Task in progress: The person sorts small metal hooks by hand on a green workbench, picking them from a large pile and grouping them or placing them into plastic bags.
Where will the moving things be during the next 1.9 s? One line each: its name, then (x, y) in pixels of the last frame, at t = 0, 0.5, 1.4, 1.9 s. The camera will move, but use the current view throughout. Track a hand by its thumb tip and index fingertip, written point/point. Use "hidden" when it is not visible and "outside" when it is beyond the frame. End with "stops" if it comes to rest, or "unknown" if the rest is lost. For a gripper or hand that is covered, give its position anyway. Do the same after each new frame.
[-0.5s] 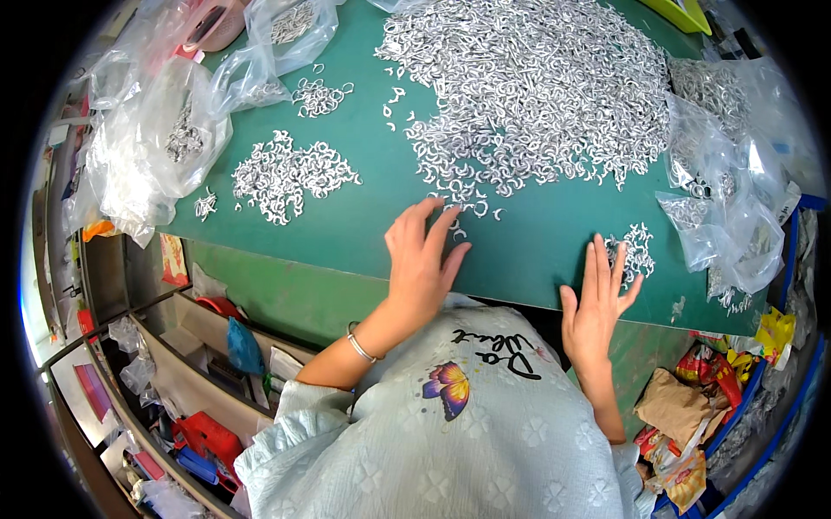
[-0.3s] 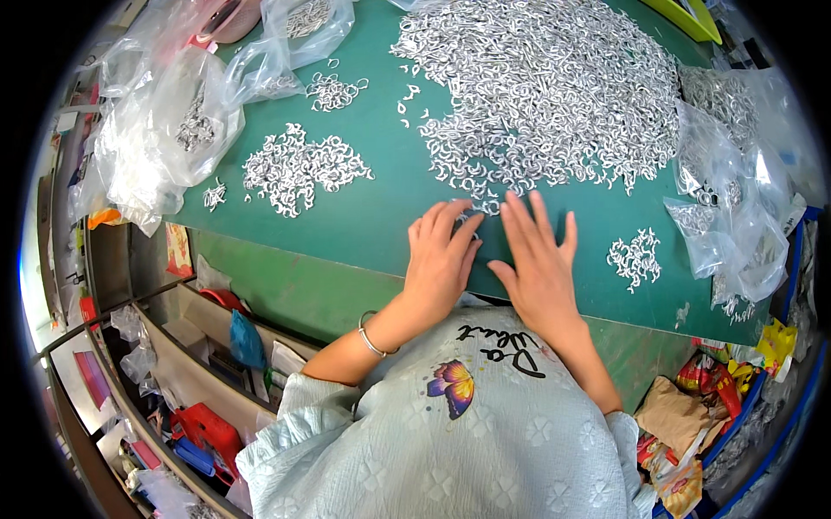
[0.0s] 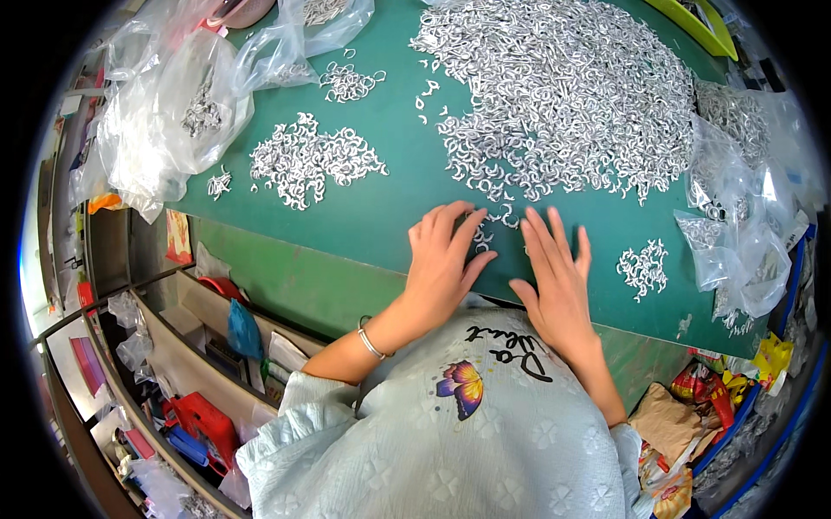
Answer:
small bunch of metal hooks: (482, 237) (484, 237) (472, 244) (467, 248)
left hand: (480, 252)/(487, 220) (478, 261)/(481, 220) (480, 266)/(488, 242) (460, 266)/(464, 240)
right hand: (506, 285)/(520, 227) (508, 317)/(521, 254) (520, 293)/(531, 235) (519, 272)/(515, 224)

